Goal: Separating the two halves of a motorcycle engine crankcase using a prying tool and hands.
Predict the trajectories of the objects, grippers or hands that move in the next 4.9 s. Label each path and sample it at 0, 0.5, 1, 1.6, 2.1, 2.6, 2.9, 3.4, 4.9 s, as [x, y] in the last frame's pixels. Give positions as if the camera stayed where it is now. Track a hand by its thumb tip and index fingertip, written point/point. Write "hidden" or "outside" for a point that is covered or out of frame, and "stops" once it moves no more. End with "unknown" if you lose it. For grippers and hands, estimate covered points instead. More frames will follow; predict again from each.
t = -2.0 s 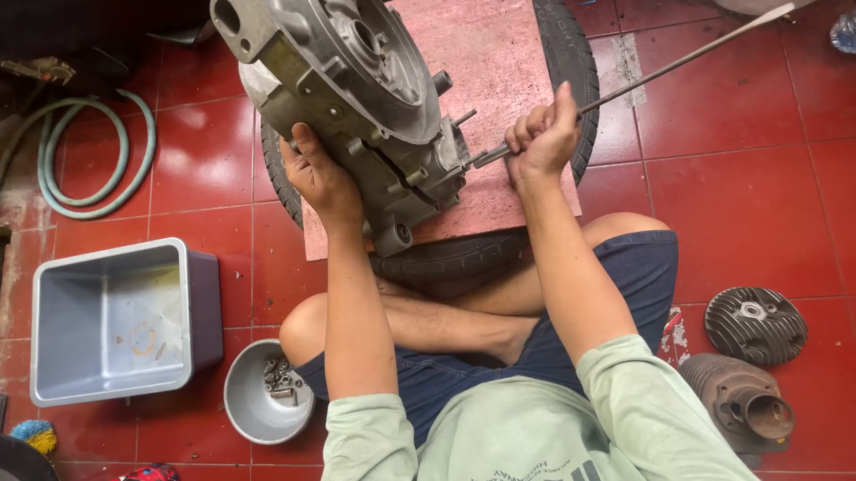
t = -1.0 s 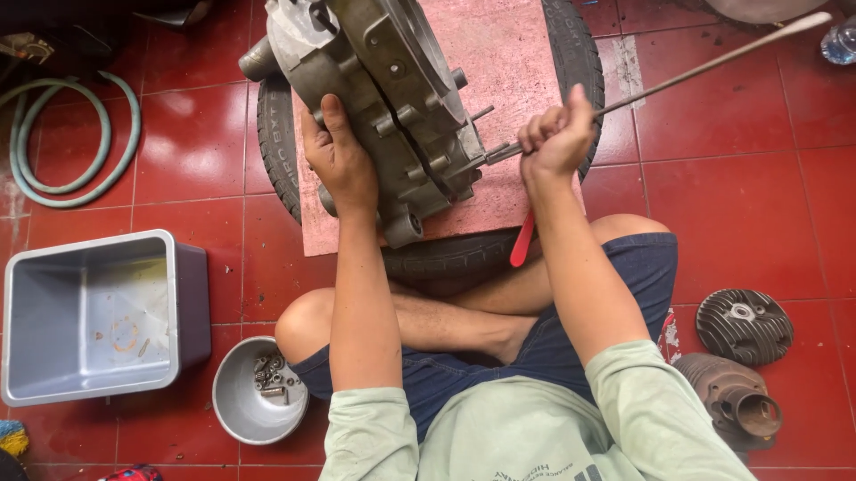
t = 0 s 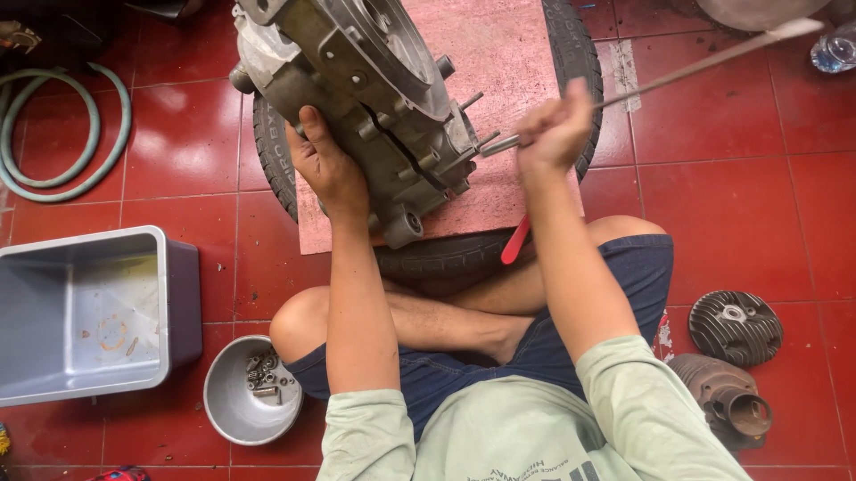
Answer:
gray crankcase half with protruding arm: [340, 120] [340, 123] [339, 124] [361, 107] [361, 108] [359, 106] [357, 108] [356, 96] [408, 85]
gray crankcase half with round flywheel housing: [391, 83] [390, 85] [389, 85] [419, 78] [422, 81] [415, 75] [415, 72] [411, 62] [495, 50]
long flat screwdriver with steel handle: [634, 92] [619, 90] [632, 86] [525, 101] [521, 102] [545, 92] [550, 88] [518, 88] [515, 162]
left hand: [303, 115]/[302, 85] [310, 118]/[324, 134] [311, 118]/[322, 144] [337, 90]/[349, 109] [332, 93]/[346, 111] [328, 93]/[343, 109] [329, 95]/[345, 111] [382, 131]/[324, 119] [455, 174]/[462, 179]
right hand: [577, 84]/[549, 121] [550, 91]/[539, 134] [564, 85]/[546, 131] [526, 121]/[537, 108] [515, 146]/[509, 107] [518, 134]/[509, 130] [560, 106]/[560, 93] [530, 135]/[528, 106] [502, 166]/[511, 135]

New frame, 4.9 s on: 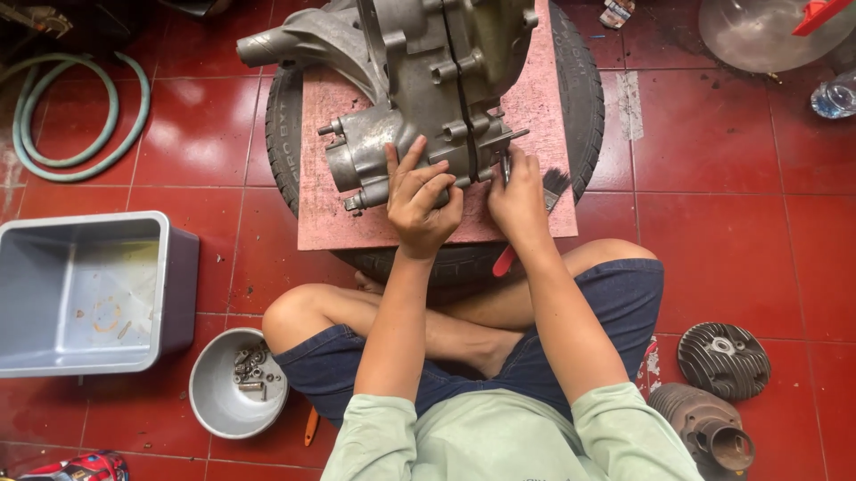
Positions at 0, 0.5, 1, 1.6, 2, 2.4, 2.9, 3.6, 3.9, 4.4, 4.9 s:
gray crankcase half with protruding arm: [408, 87] [403, 87] [403, 90] [372, 67] [347, 34] [298, 4] [270, 24] [248, 53] [252, 97] [309, 102] [311, 91]
gray crankcase half with round flywheel housing: [492, 60] [478, 66] [485, 68] [459, 49] [426, 23] [383, 3] [348, 9] [325, 28] [326, 55] [381, 74] [387, 64]
long flat screwdriver with steel handle: [506, 168] [496, 172] [452, 126] stops
left hand: [447, 175]/[454, 180] [437, 178]/[445, 183] [451, 179]/[390, 143] [399, 148]/[355, 112] [362, 101]/[317, 75] [294, 62]/[248, 42] [271, 89]/[233, 84] [264, 128]/[235, 125] [287, 174]/[261, 181] [355, 197]/[325, 196] [332, 219]/[295, 160]
right hand: [497, 175]/[508, 147] [486, 183]/[497, 156] [478, 150]/[492, 125] [450, 135]/[470, 121] [419, 106]/[439, 84] [401, 58]/[415, 45] [376, 64]/[393, 53] [360, 84]/[378, 78] [362, 141]/[380, 115] [414, 173]/[434, 152] [422, 173]/[439, 120]

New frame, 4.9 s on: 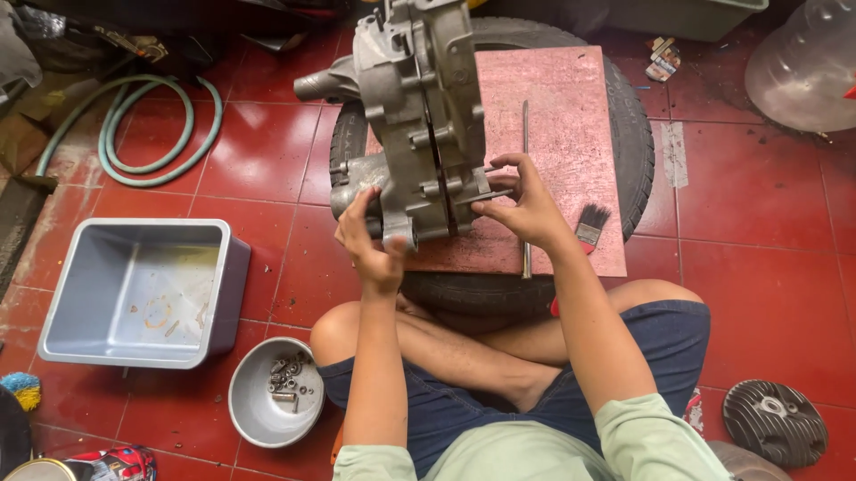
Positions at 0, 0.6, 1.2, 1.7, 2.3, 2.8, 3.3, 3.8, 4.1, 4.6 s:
gray crankcase half with protruding arm: [396, 131] [386, 136] [400, 129] [398, 127] [388, 140] [384, 142] [382, 141] stops
gray crankcase half with round flywheel housing: [459, 110] [448, 108] [469, 101] [527, 100] [520, 111] [496, 108] [476, 108] [455, 110] [454, 104] [458, 103]
left hand: [403, 247]/[370, 190] [369, 73]/[374, 114] [394, 70]/[385, 115] [382, 67]/[391, 97] [360, 76]/[370, 112] [355, 80]/[374, 90] [354, 80]/[367, 114] [355, 82]/[374, 108] stops
right hand: [481, 209]/[501, 162] [430, 117]/[432, 96] [459, 119]/[461, 104] [515, 117]/[522, 117] [520, 111]/[527, 106] [489, 104]/[497, 92] [466, 108]/[471, 96] [445, 110]/[449, 89] [444, 108]/[445, 92] [449, 111]/[453, 104]

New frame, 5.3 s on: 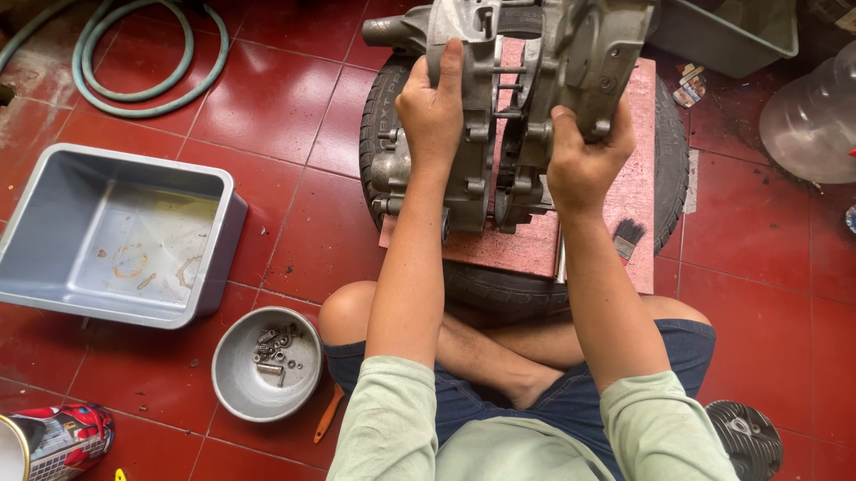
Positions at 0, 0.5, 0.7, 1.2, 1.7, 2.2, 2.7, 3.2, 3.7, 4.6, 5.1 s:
gray crankcase half with round flywheel housing: [568, 100] [566, 92] [561, 91] [559, 85] [570, 97] [581, 107] [589, 112] [589, 113] [594, 116] [592, 97] [577, 98]
right hand: [559, 105]/[572, 95] [558, 99]/[570, 90] [553, 92]/[565, 82] [555, 82]/[562, 73] [557, 103]/[576, 84] [561, 128]/[577, 114] [568, 139]/[583, 126] [569, 141]/[587, 127] [575, 151]/[604, 137] [586, 121]/[612, 102] [565, 120]/[581, 108]

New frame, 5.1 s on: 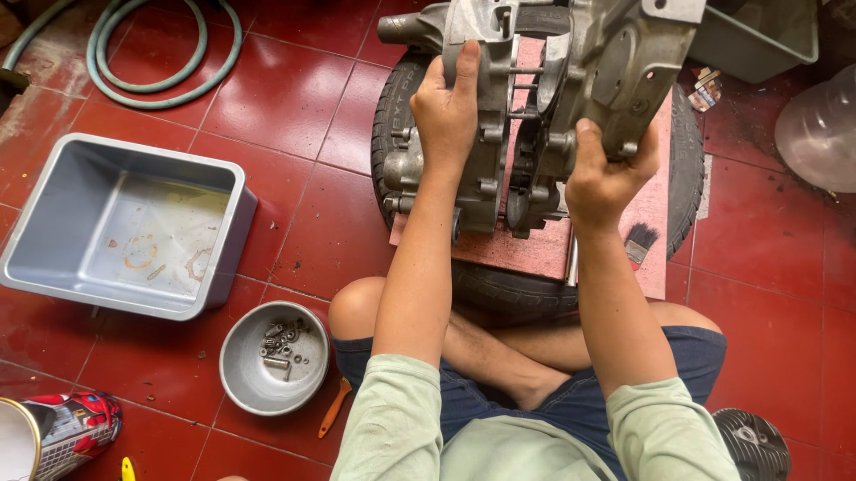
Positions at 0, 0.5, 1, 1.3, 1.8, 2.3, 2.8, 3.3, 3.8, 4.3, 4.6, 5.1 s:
gray crankcase half with protruding arm: [465, 123] [467, 122] [465, 121] [480, 119] [484, 118] [480, 120] [471, 120] stops
gray crankcase half with round flywheel housing: [598, 100] [581, 102] [586, 99] [605, 99] [628, 120] [619, 114] [600, 114] [614, 122] [629, 131] [615, 127] [604, 122] [578, 120]
left hand: [472, 50]/[474, 78] [476, 53]/[477, 76] [485, 52]/[482, 55] [508, 52]/[492, 80] [514, 54]/[493, 84] [507, 54]/[493, 86] [488, 56]/[483, 76] [484, 52]/[479, 81] [481, 55]/[479, 77] [482, 54]/[480, 81] [480, 52]/[476, 85] [481, 52]/[483, 74]
right hand: [585, 122]/[601, 110] [569, 119]/[578, 109] [562, 126]/[574, 125] [577, 129]/[592, 116] [599, 152]/[628, 133] [593, 147]/[622, 128] [576, 143]/[585, 157] [587, 152]/[598, 151] [607, 155]/[622, 144] [595, 149]/[606, 145] [584, 147]/[600, 135] [559, 141]/[568, 141]

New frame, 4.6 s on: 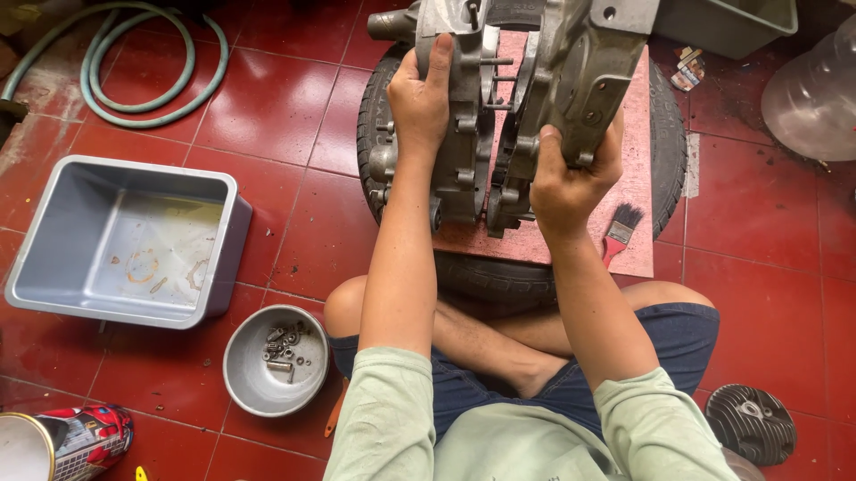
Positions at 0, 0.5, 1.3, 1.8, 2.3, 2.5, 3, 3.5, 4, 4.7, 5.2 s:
gray crankcase half with protruding arm: [443, 111] [442, 113] [444, 114] [443, 112] [441, 114] [439, 112] [440, 112] [455, 106] [478, 97] stops
gray crankcase half with round flywheel housing: [567, 100] [541, 100] [550, 96] [548, 97] [543, 98] [540, 93] [544, 96] [561, 89] [591, 92] [620, 91] [604, 81]
left hand: [445, 42]/[447, 75] [446, 43]/[453, 64] [450, 43]/[450, 71] [450, 42]/[454, 63] [450, 44]/[453, 48] [446, 42]/[452, 52] [453, 46]/[454, 55] [480, 38]/[478, 43] [524, 32]/[506, 53] [504, 26]/[499, 37] [508, 29]/[472, 66]
right hand: [551, 126]/[564, 113] [526, 122]/[534, 121] [530, 125]/[545, 109] [532, 124]/[537, 130] [521, 158]/[579, 92] [605, 151]/[610, 32] [568, 23]/outside [604, 74]/[595, 39] [681, 104]/[666, 72] [661, 120]/[642, 91] [656, 124]/[633, 100]

